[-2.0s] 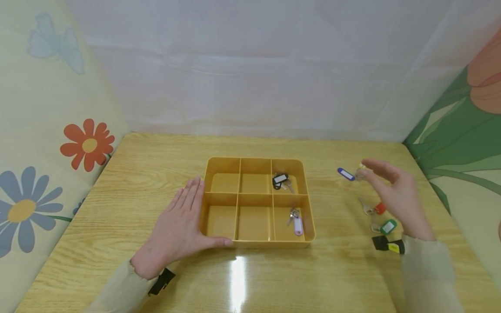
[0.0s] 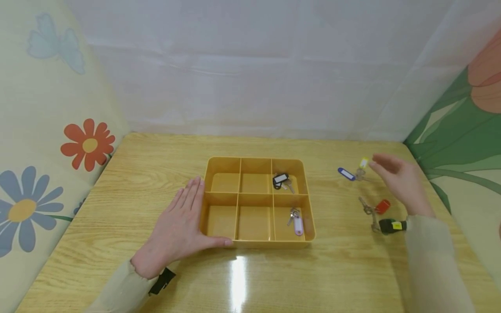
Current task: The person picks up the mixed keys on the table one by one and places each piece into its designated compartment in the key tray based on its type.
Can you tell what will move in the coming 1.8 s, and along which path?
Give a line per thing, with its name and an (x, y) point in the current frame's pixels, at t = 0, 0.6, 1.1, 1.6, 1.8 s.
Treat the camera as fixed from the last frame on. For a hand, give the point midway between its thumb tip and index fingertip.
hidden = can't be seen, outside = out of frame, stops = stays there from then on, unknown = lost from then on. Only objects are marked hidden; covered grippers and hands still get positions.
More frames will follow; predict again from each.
right hand: (364, 158) (361, 163) (355, 169) (350, 172) unknown

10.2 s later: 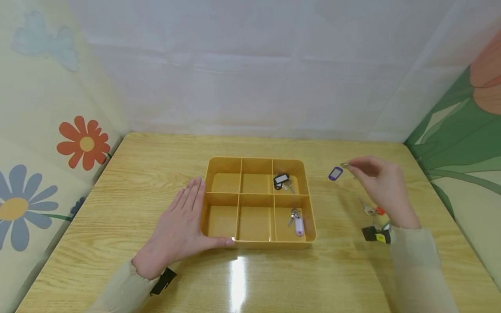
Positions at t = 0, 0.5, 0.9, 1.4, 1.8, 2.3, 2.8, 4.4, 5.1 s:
key with blue tag: (338, 171) (335, 171) (333, 172) (329, 172) (325, 173) (320, 175) (315, 177) (293, 178) (282, 177)
right hand: (341, 166) (338, 166) (337, 166) (332, 167) (329, 167) (323, 170) (318, 170) (294, 171) (281, 170)

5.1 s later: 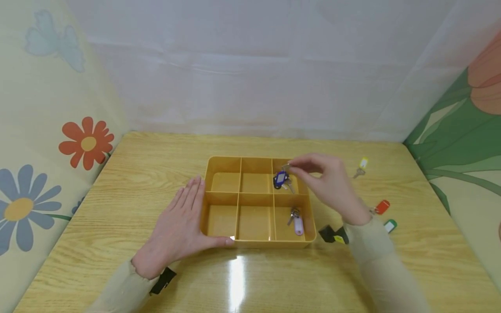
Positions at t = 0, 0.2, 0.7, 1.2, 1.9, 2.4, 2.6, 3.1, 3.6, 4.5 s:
key with blue tag: (282, 177) (277, 176) (269, 179) (265, 176) (261, 166) (258, 169) (257, 172) (254, 178) (257, 182) (257, 182)
right hand: (281, 169) (276, 169) (266, 173) (262, 169) (258, 158) (254, 161) (253, 165) (249, 170) (250, 164) (261, 160)

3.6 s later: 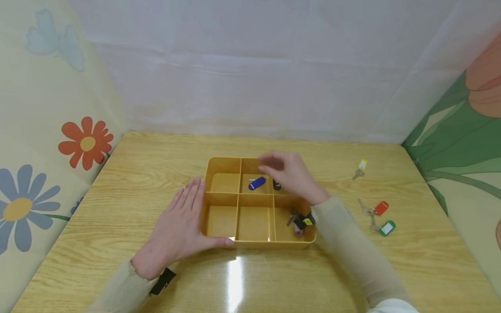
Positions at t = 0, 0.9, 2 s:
right hand: (250, 165) (261, 161) (278, 162)

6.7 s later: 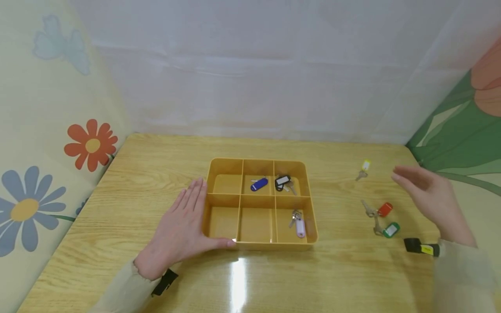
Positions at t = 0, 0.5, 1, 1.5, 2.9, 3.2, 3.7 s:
right hand: (387, 172) (393, 177) (394, 183) (390, 191) (376, 205) (374, 206) (374, 210)

